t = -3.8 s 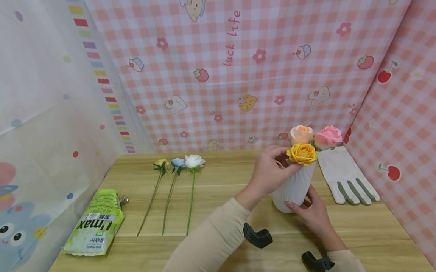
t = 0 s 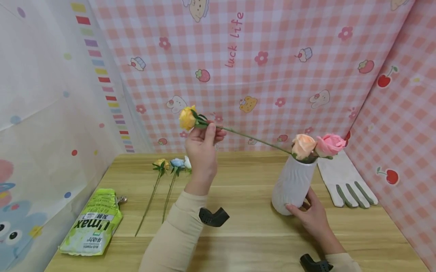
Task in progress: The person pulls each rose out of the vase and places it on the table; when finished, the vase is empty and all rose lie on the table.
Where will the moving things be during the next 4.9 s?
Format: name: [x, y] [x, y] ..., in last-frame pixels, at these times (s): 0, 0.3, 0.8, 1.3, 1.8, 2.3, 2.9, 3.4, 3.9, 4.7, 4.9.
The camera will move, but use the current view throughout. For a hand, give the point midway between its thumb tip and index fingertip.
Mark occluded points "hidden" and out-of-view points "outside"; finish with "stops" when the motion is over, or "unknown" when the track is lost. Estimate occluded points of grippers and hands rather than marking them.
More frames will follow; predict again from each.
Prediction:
yellow rose: [190, 119] [172, 119] [200, 134] [212, 152] [214, 159] [215, 161] stops
left hand: [213, 123] [195, 127] [208, 148] [214, 164] [216, 169] [214, 170] [213, 171] [214, 172] [213, 174] [218, 160] [235, 155]

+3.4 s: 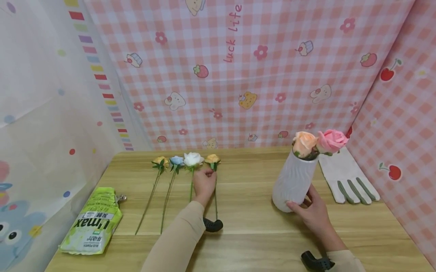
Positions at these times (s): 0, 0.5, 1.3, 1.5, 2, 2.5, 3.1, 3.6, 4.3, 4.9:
peach rose: [305, 144] [305, 144] [305, 144] [305, 144] [305, 144] [305, 142] [292, 134] [294, 134] [291, 128] [268, 110]
left hand: [214, 170] [213, 171] [217, 158] [234, 153] [285, 153] [300, 150] [294, 144] [293, 148] [291, 143] [278, 126]

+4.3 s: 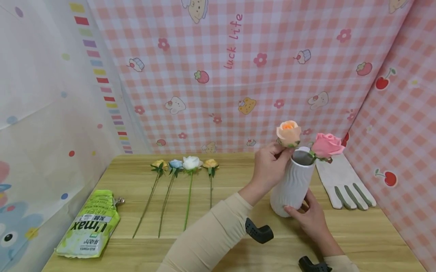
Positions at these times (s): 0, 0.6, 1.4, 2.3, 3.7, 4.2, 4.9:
peach rose: [289, 133] [267, 115] [196, 107] [216, 140] [229, 165] stops
left hand: [289, 148] [277, 130] [217, 116] [222, 152] [228, 175] [227, 176] [232, 162]

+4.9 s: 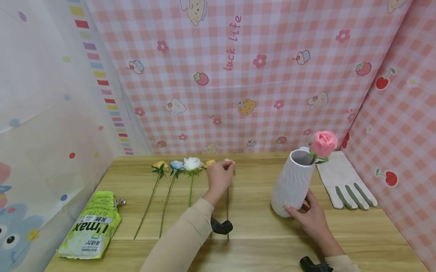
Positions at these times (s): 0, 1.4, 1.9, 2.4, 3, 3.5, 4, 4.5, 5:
pink rose: [324, 144] [326, 144] [321, 143] [301, 134] [285, 124] [261, 110] [215, 100] [168, 111] [213, 140]
left hand: [233, 162] [308, 157] [306, 156] [292, 148] [282, 140] [269, 125] [231, 111] [189, 119] [220, 150]

